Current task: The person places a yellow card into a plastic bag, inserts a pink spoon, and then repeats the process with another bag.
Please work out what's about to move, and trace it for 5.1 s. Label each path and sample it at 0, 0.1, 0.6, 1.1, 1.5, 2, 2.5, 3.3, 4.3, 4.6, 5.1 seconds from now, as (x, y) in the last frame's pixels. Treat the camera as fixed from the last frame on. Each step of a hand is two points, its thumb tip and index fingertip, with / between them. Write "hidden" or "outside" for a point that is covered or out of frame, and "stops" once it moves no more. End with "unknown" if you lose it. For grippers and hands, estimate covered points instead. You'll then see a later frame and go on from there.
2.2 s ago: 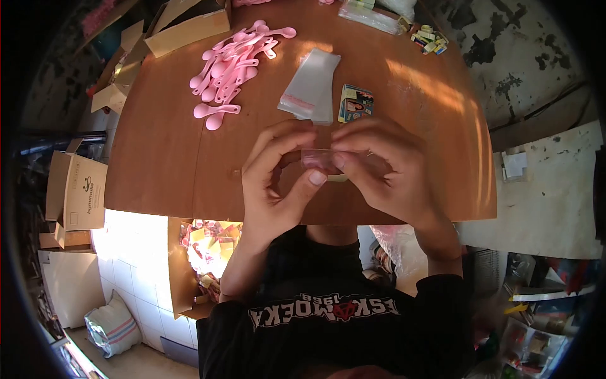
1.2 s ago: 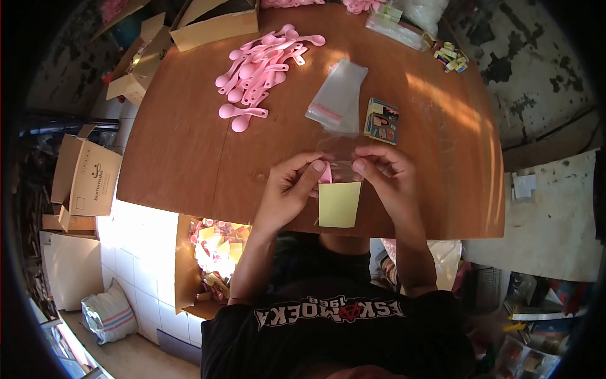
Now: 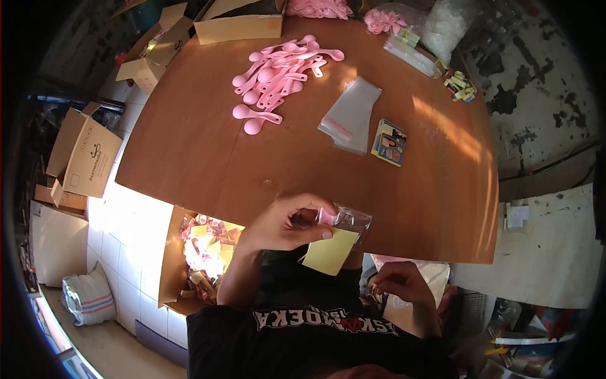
clear packet with yellow card and pink spoon: (334, 243) (324, 253) (299, 273) (231, 282) (223, 276) hidden hidden hidden hidden hidden hidden
left hand: (324, 231)/(329, 208) (317, 242)/(322, 225) (290, 263)/(294, 248) (229, 268)/(228, 258) (217, 266)/(215, 261) (204, 258)/(200, 254) (218, 261)/(200, 252) (301, 257)/(304, 241) (348, 101)/(346, 88) (339, 116)/(346, 100) (336, 134)/(350, 120)
right hand: (380, 288)/(375, 280) (372, 305)/(369, 302) (373, 304)/(373, 304) (365, 302)/(365, 303) (362, 302)/(361, 304) (360, 302)/(358, 305) (361, 303)/(358, 307) (349, 129)/(352, 121) (368, 87)/(374, 85) (375, 107)/(378, 97) (365, 136)/(365, 131)

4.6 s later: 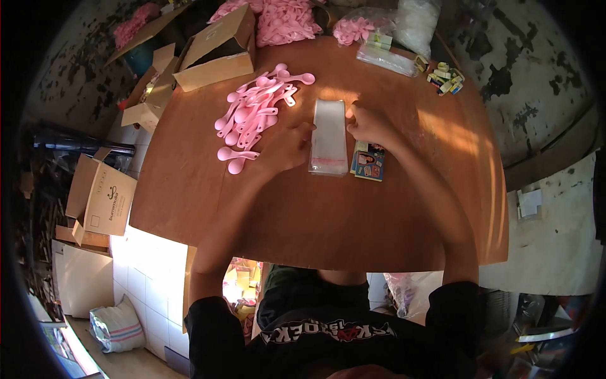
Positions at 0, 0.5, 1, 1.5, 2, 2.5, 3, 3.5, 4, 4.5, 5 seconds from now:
clear plastic bag: hidden hidden (320, 162) (303, 194) (298, 193) (307, 202) (316, 203) (311, 204) (270, 214) (241, 216) (287, 213)
yellow card with printed front: hidden hidden hidden (366, 164) (364, 168) (341, 166) (341, 174) (314, 204) (273, 226) (245, 233) (284, 228)
pink plastic spoon: (238, 154) (238, 154) (238, 154) (238, 154) (238, 154) (238, 154) (238, 154) (238, 154) (238, 154) (237, 150) (310, 159)
left hand: (309, 143)/(313, 126) (307, 162)/(318, 146) (308, 147)/(312, 133) (300, 159)/(303, 152) (290, 171)/(294, 165) (311, 187)/(314, 181) (320, 196)/(323, 193) (321, 198)/(324, 187) (279, 214)/(271, 186) (246, 219)/(234, 196) (291, 216)/(282, 181)
right hand: (348, 125)/(350, 113) (339, 157)/(339, 152) (330, 152)/(331, 149) (375, 183)/(375, 173) (379, 166)/(382, 165) (371, 166)/(372, 158) (367, 165)/(367, 157) (333, 204)/(326, 194) (280, 193)/(275, 186) (251, 156)/(251, 147) (326, 128)/(322, 120)

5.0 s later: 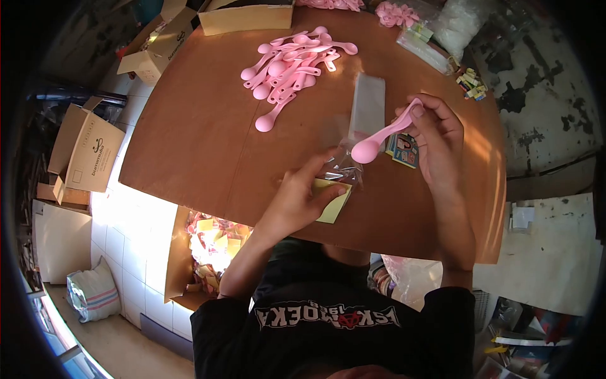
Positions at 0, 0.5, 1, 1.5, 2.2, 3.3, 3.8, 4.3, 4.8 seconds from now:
clear plastic bag: (337, 186) (356, 194) (367, 208) (379, 218) (361, 202) (365, 182) (373, 184) (370, 190) (369, 196)
yellow card with printed front: (329, 201) (348, 214) (352, 230) (369, 235) (348, 227) (364, 195) (368, 196) (366, 201) (366, 206)
pink plastic spoon: (386, 133) (365, 173) (370, 196) (377, 211) (358, 193) (358, 175) stops
left hand: (341, 189)/(337, 149) (362, 191)/(360, 153) (371, 203)/(370, 167) (379, 224)/(394, 191) (366, 200)/(366, 159) (372, 184)/(363, 136) (363, 166)/(369, 150) (355, 159)/(362, 147) (355, 169)/(363, 153)
right hand: (417, 107)/(407, 97) (374, 157)/(380, 147) (388, 181)/(393, 172) (431, 177)/(437, 174) (462, 138)/(464, 131) (385, 173)/(380, 154) (389, 166)/(381, 160) (392, 166)/(390, 154) (396, 172)/(391, 161)

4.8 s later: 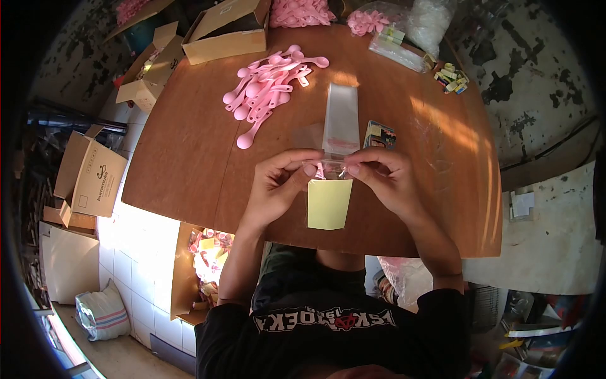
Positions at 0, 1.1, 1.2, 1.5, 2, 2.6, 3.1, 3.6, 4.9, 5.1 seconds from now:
clear plastic bag: (329, 193) (332, 199) (332, 199) (324, 203) (254, 262) (193, 255) hidden hidden hidden hidden
yellow card with printed front: (329, 204) (330, 208) (330, 207) (323, 212) (261, 269) (194, 255) hidden hidden hidden hidden
clear plastic bag: (309, 139) (309, 139) (309, 139) (309, 139) (309, 139) (309, 139) (309, 139) (314, 168) (314, 186) (325, 196)
yellow card with printed front: hidden hidden hidden hidden (381, 149) (381, 149) (381, 149) (381, 149) (372, 157) (355, 154)
left hand: (311, 169)/(319, 154) (305, 175)/(319, 172) (307, 177)/(317, 175) (317, 199)/(310, 183) (243, 270)/(226, 251) (185, 258)/(181, 256) (188, 266)/(181, 272) (284, 216)/(300, 195) (310, 187)/(308, 170) (324, 197)/(325, 182)
right hand: (354, 168)/(347, 158) (359, 174)/(351, 172) (358, 176)/(351, 172) (336, 201)/(340, 180) (414, 330)/(418, 314) (509, 309)/(532, 296) (349, 227)/(352, 205) (333, 194)/(335, 188) (399, 155)/(402, 149) (386, 149)/(386, 143)

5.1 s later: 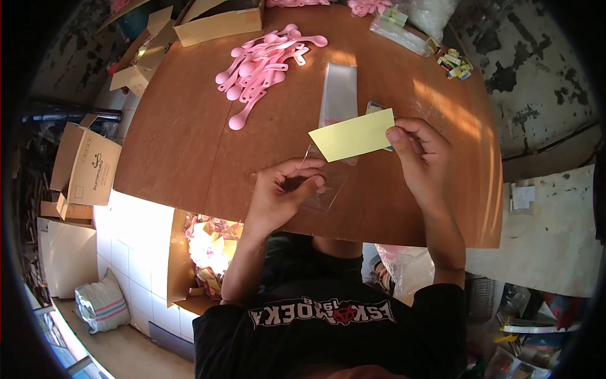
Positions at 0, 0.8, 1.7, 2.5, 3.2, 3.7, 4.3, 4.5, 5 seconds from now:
clear plastic bag: (320, 180) (317, 173) (319, 176) (331, 182) (305, 177) (299, 176) (294, 174) (312, 183) (320, 205)
yellow card with printed front: (353, 135) (335, 191) (363, 134) (332, 193) (301, 199) (294, 197) (286, 194) (303, 207) (311, 224)
pink plastic spoon: hidden hidden hidden hidden hidden (301, 39) (355, 57) (376, 102) (342, 164)
left hand: (319, 181)/(321, 165) (326, 172)/(329, 161) (320, 172)/(315, 144) (335, 180)/(334, 148) (313, 186)/(304, 155) unknown
right hand: (388, 130)/(388, 124) (358, 169)/(356, 162) (402, 137)/(402, 124) (352, 186)/(346, 174) (340, 162)/(320, 157) (311, 40)/(307, 32) (348, 61)/(349, 43) (375, 104)/(395, 65) (349, 159)/(361, 113)

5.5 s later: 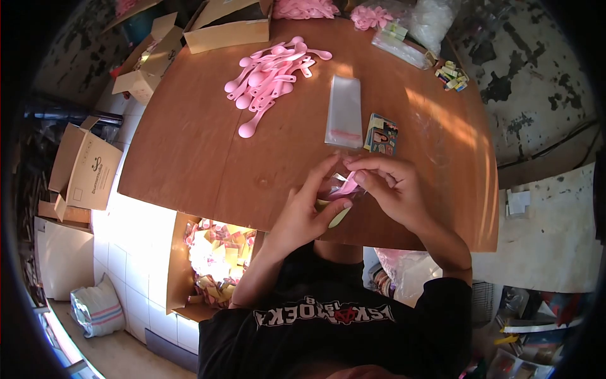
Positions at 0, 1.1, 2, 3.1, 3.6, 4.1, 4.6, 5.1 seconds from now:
clear plastic bag: (339, 191) (351, 208) (354, 199) (358, 162) (342, 186) (340, 195) (336, 198) (335, 200)
yellow card with printed front: (334, 211) (346, 228) (349, 214) (356, 168) (339, 202) (339, 205) (334, 206) (333, 208)
pink plastic spoon: (348, 185) (351, 216) (352, 205) (363, 161) (346, 179) (345, 183) (341, 185) (340, 186)
left hand: (346, 203)/(333, 155) (349, 191)/(355, 177) (335, 194)/(342, 173) (349, 188)/(325, 126) (342, 185)/(332, 151) (327, 168)/(332, 162) (320, 177)/(329, 172) (314, 177)/(325, 177)
right hand: (358, 177)/(351, 165) (370, 190)/(371, 176) (513, 169)/(508, 163) (370, 159)/(374, 152) (359, 177)/(357, 163) (357, 174)/(354, 167) (360, 182)/(354, 178) (360, 186)/(352, 182)

